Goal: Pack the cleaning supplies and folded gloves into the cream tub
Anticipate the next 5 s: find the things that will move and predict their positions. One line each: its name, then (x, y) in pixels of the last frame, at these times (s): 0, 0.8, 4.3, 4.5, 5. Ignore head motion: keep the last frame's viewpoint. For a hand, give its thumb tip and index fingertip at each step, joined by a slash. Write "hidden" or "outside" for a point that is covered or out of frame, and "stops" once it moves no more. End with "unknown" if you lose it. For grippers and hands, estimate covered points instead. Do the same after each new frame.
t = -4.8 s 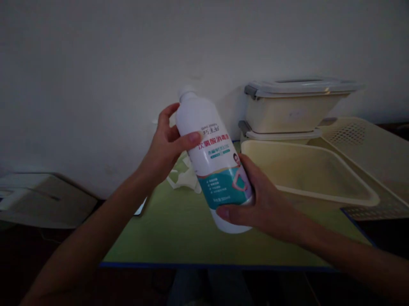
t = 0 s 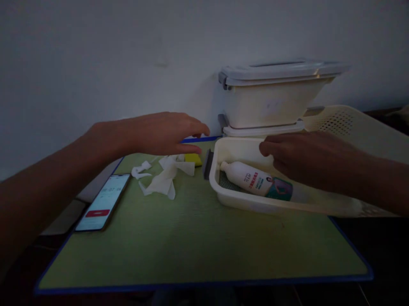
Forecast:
yellow and green sponge: (192, 159) (192, 159) (178, 197) stops
left hand: (204, 147)/(205, 137) (172, 176)/(174, 168) (162, 200)/(177, 191) (159, 199)/(177, 189) (163, 200)/(179, 190)
right hand: (272, 156)/(270, 159) (186, 225)/(177, 227) (175, 212)/(180, 185) stops

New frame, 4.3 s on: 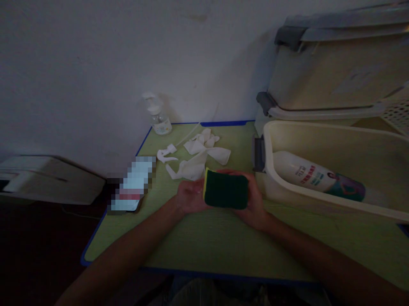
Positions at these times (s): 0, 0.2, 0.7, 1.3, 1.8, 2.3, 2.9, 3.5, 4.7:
yellow and green sponge: (226, 190) (225, 190) (225, 190) (225, 190) (225, 190) (226, 193) (224, 198) (226, 193) (224, 190)
left hand: (202, 190)/(217, 181) (199, 189)/(217, 179) (203, 190)/(219, 180) (204, 190)/(217, 179) (206, 189)/(217, 180) (211, 186)/(214, 176) (218, 188)/(221, 177) (213, 173)/(206, 178) (216, 183)/(210, 191)
right hand: (226, 207)/(231, 177) (224, 206)/(230, 177) (225, 206)/(229, 177) (224, 204)/(229, 177) (224, 205)/(229, 177) (220, 207)/(230, 180) (218, 210)/(221, 183) (222, 200)/(224, 178) (219, 198)/(220, 178)

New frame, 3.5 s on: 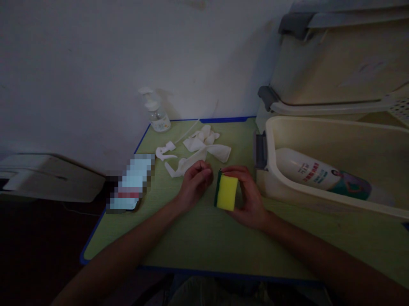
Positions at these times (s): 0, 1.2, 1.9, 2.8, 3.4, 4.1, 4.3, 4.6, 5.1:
yellow and green sponge: (226, 191) (223, 188) (223, 189) (223, 187) (214, 172) (221, 179) (221, 181) (221, 183) (221, 187)
left hand: (213, 171)/(206, 176) (216, 181)/(209, 190) (215, 184)/(211, 190) (222, 202)/(215, 186) (214, 180)/(213, 167) (224, 191)/(222, 171) (224, 191)/(222, 173) (225, 192)/(221, 177) (226, 190)/(221, 185)
right hand: (222, 199)/(224, 176) (219, 197)/(220, 176) (216, 201)/(222, 178) (223, 189)/(224, 180) (222, 186)/(231, 157) (223, 187)/(227, 171) (222, 188)/(226, 173) (222, 189)/(225, 179) (223, 189)/(224, 186)

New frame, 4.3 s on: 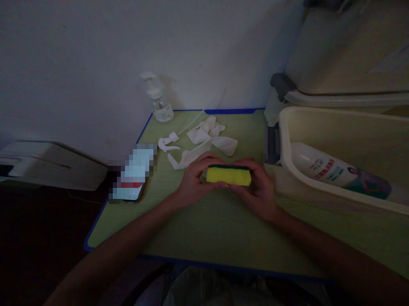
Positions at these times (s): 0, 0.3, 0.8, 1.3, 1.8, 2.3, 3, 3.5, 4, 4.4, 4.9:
yellow and green sponge: (228, 175) (228, 177) (228, 181) (227, 183) (226, 181) (218, 171) (226, 174) (234, 197) hidden outside (368, 157)
left hand: (232, 186)/(229, 167) (232, 187)/(229, 170) (233, 185)/(227, 179) (231, 184)/(229, 184) (229, 179)/(222, 177) (215, 159)/(213, 157) (227, 182)/(221, 165) (229, 193)/(223, 195) unknown
right hand: (229, 183)/(234, 167) (229, 184)/(233, 173) (230, 184)/(231, 181) (230, 185)/(230, 186) (228, 177)/(237, 182) (220, 184)/(222, 164) (226, 181)/(230, 168) (249, 198)/(246, 206) unknown

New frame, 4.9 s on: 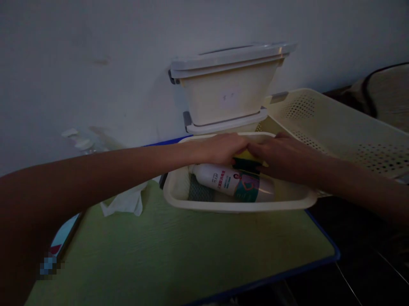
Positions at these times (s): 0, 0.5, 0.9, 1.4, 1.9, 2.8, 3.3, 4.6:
white rubber glove: (125, 201) (125, 201) (125, 201) (125, 201) (125, 201) (139, 204) (152, 213) (135, 216)
left hand: (237, 162)/(243, 156) (233, 163)/(233, 167) (200, 137)/(212, 144) (86, 169)/(107, 171) (108, 192)/(117, 187) (136, 218)/(136, 229) (118, 214)/(124, 216) (115, 196)/(114, 194)
right hand: (258, 160)/(248, 154) (263, 157)/(263, 169) (260, 153)/(257, 161) (198, 204)/(189, 211) (158, 221)/(153, 232) (149, 210)/(149, 194) unknown

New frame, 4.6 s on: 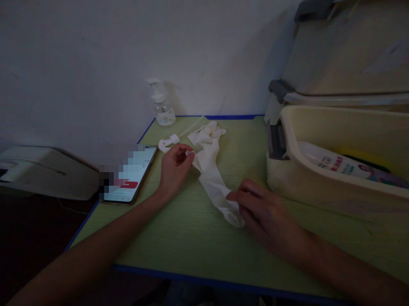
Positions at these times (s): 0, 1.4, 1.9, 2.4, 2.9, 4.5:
white rubber glove: (214, 180) (218, 169) (201, 169) (214, 183) stops
white spray trigger with tube: (169, 143) (169, 143) (175, 139) (168, 122) (173, 174) (355, 149)
left hand: (192, 154)/(190, 151) (206, 169)/(210, 153) (176, 141)/(175, 133) (175, 130)/(172, 119) (178, 183)/(188, 172) (348, 153)/(350, 146)
right hand: (241, 200)/(229, 208) (242, 191)/(235, 195) (232, 200)/(229, 203) (231, 206)/(226, 209) (238, 189)/(234, 169) unknown

